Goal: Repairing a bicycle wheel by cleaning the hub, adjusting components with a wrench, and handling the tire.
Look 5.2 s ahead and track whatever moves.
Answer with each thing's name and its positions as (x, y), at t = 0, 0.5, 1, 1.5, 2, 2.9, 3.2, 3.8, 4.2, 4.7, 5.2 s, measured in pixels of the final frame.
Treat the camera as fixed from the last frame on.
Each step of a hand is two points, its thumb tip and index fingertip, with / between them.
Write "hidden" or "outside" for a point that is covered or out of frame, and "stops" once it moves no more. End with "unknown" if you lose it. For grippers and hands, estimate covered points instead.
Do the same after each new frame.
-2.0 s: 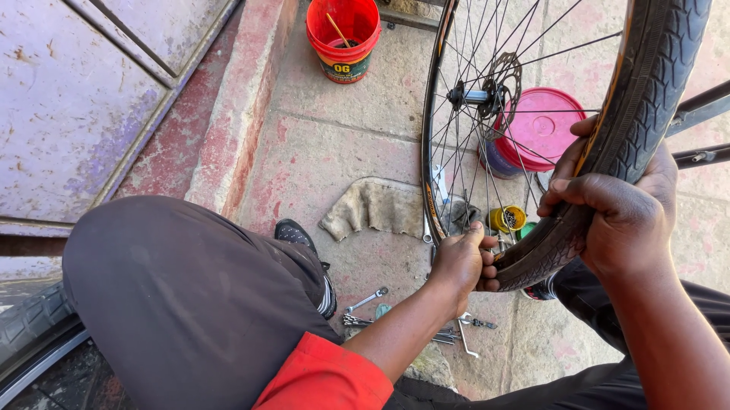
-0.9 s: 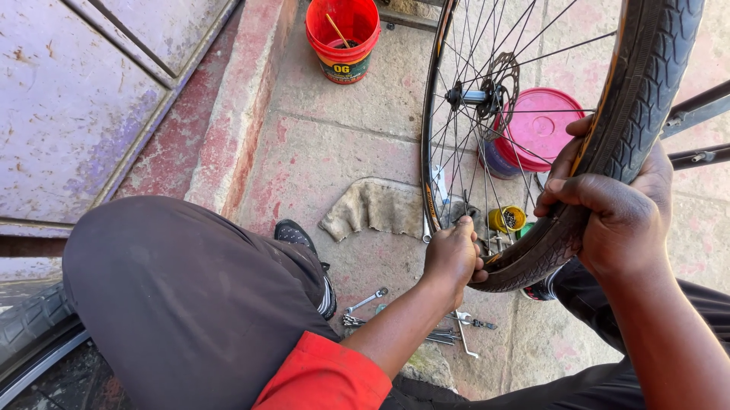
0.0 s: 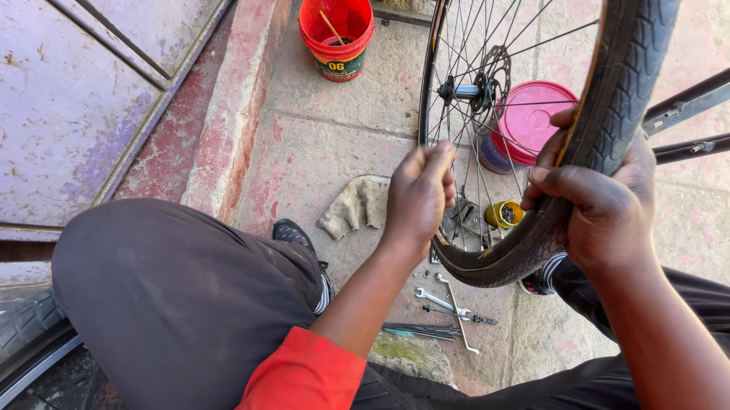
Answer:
bicycle wheel with black tire: (519, 108) (442, 101) (450, 76) (435, 62) (437, 63) (446, 79) (442, 72) (446, 95) (452, 100) (438, 96) (418, 90)
left hand: (449, 153)/(459, 162) (445, 160)/(430, 64) (441, 150)/(438, 50) (435, 136)/(425, 44) (437, 135)/(430, 44) (447, 138)/(444, 43) (445, 133)/(440, 41) (448, 144)/(448, 45) (452, 149)/(457, 49) (455, 142)/(454, 48) (388, 163)/(409, 151)
right hand: (551, 180)/(561, 121) (512, 141)/(495, 140) (461, 231)/(464, 227) (461, 233)/(469, 232) (471, 247)/(475, 251) (456, 248)/(455, 246) (454, 255)/(463, 261) (407, 288)/(406, 289) (441, 218)/(430, 219) (386, 288)/(391, 219) (366, 269)/(400, 209)

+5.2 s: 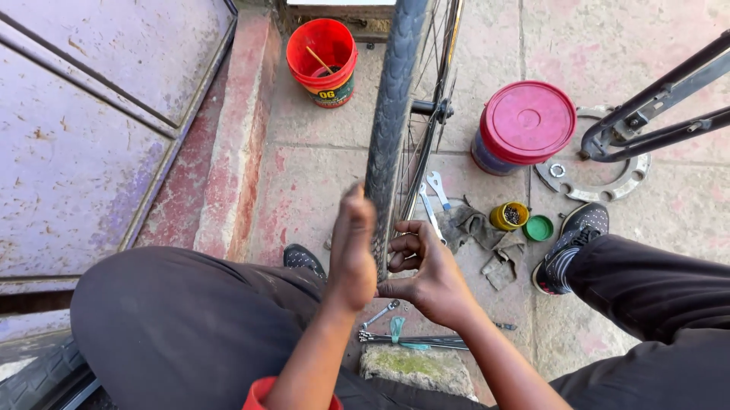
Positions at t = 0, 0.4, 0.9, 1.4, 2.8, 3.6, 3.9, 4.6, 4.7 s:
bicycle wheel with black tire: (397, 114) (398, 117) (415, 122) (409, 124) (390, 121) (391, 117) stops
left hand: (360, 194)/(390, 175) (376, 191)/(411, 194) (409, 207)/(400, 203) (404, 197)/(393, 198) (405, 199)/(396, 187) stops
right hand: (367, 288)/(396, 226) (374, 291)/(398, 227) (402, 228)/(398, 245) (405, 249)/(401, 232) (388, 296)/(398, 240) stops

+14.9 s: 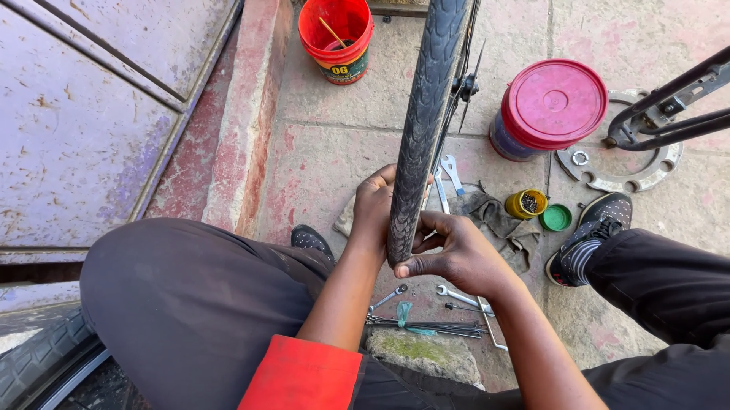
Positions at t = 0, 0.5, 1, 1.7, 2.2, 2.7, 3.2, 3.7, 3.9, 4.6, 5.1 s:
bicycle wheel with black tire: (430, 102) (431, 103) (429, 118) (427, 128) (390, 130) (319, 94) (348, 103) (355, 101) (356, 99) (330, 100) (348, 98)
left hand: (421, 191)/(423, 173) (420, 190)/(421, 169) (408, 187)/(420, 166) (403, 195)/(416, 169) (372, 175)/(377, 150) (293, 104)/(312, 83) (334, 100)/(329, 75) (292, 81)/(293, 96) (289, 77)/(304, 91) (326, 67)/(272, 34) (302, 66)/(269, 69)
right hand: (393, 277)/(404, 244) (393, 275)/(405, 241) (391, 275)/(403, 233) (387, 275)/(403, 242) (359, 255)/(360, 222) (317, 220)/(313, 212) (306, 198)/(293, 182) (295, 214)/(283, 196) (289, 210)/(274, 182) (425, 118)/(408, 91) outside

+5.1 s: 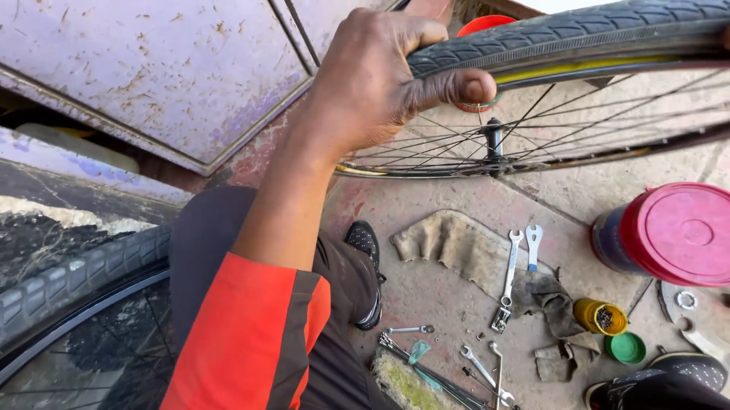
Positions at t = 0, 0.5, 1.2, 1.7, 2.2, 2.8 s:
bicycle wheel with black tire: (494, 131) (467, 139) (494, 146) (484, 141) (513, 133) (523, 147)
left hand: (499, 97)/(449, 78) (534, 104)/(430, 82) (575, 80)/(488, 28) (508, 39)/(425, 52) (561, 65)/outside (569, 58)/(457, 72)
right hand: (663, 57)/(628, 57) (626, 47)/(605, 90) (663, 63)/(721, 31) outside (618, 82)/(727, 14) outside

